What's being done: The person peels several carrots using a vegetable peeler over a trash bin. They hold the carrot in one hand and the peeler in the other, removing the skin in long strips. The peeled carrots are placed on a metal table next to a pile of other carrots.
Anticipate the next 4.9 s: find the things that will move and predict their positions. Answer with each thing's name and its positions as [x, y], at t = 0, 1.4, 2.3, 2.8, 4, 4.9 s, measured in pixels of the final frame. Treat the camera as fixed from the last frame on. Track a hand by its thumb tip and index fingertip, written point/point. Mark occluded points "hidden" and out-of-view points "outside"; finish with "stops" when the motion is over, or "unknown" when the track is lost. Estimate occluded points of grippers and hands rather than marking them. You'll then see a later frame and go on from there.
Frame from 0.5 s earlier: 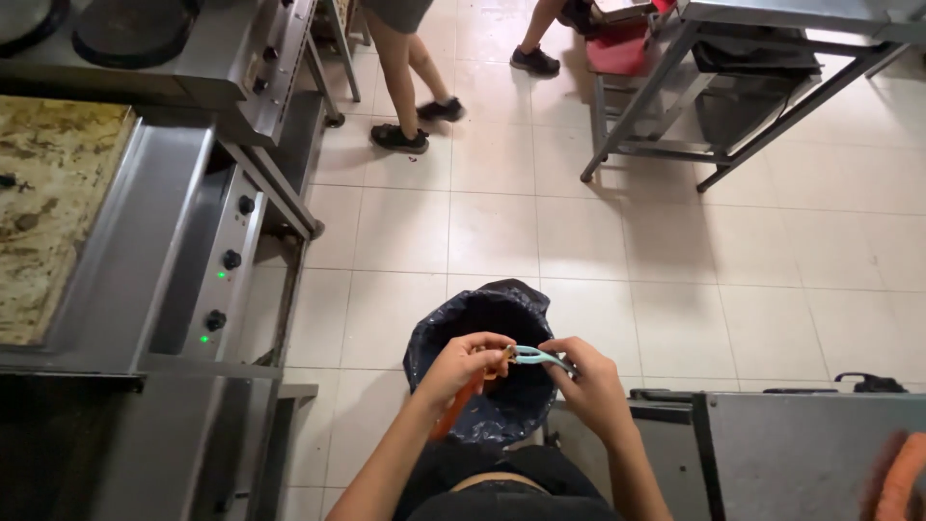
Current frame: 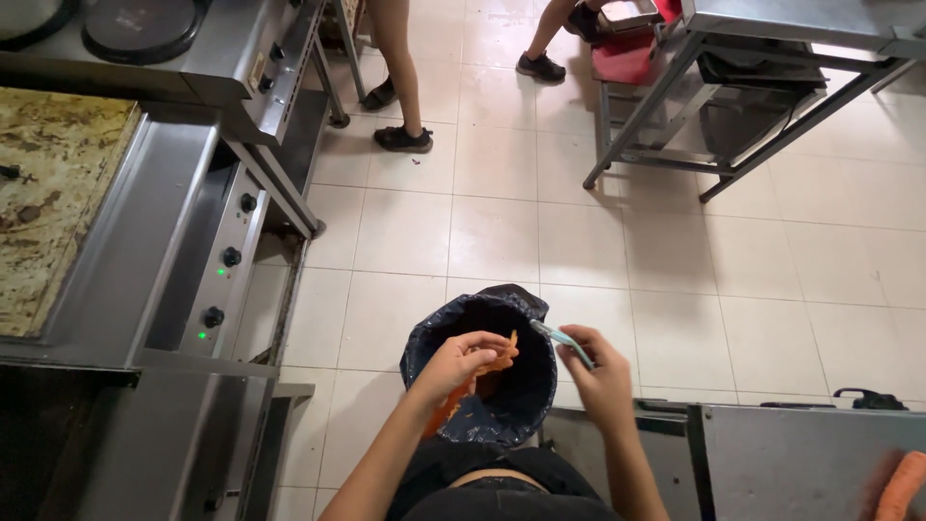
peeled orange carrot: [447, 407] [453, 413] [449, 394] [441, 415] [460, 353] [467, 364]
light blue vegetable peeler: [563, 340] [539, 345] [531, 353] [535, 347] [497, 370] [494, 333]
left hand: [499, 352]/[512, 345] [494, 369]/[514, 350] [477, 349]/[496, 329] [492, 375]/[514, 348] [452, 310]/[464, 295] [446, 308]/[466, 298]
right hand: [559, 350]/[558, 335] [519, 362]/[535, 335] [528, 362]/[521, 341] [520, 360]/[531, 337] [481, 387]/[493, 378] [493, 344]/[504, 322]

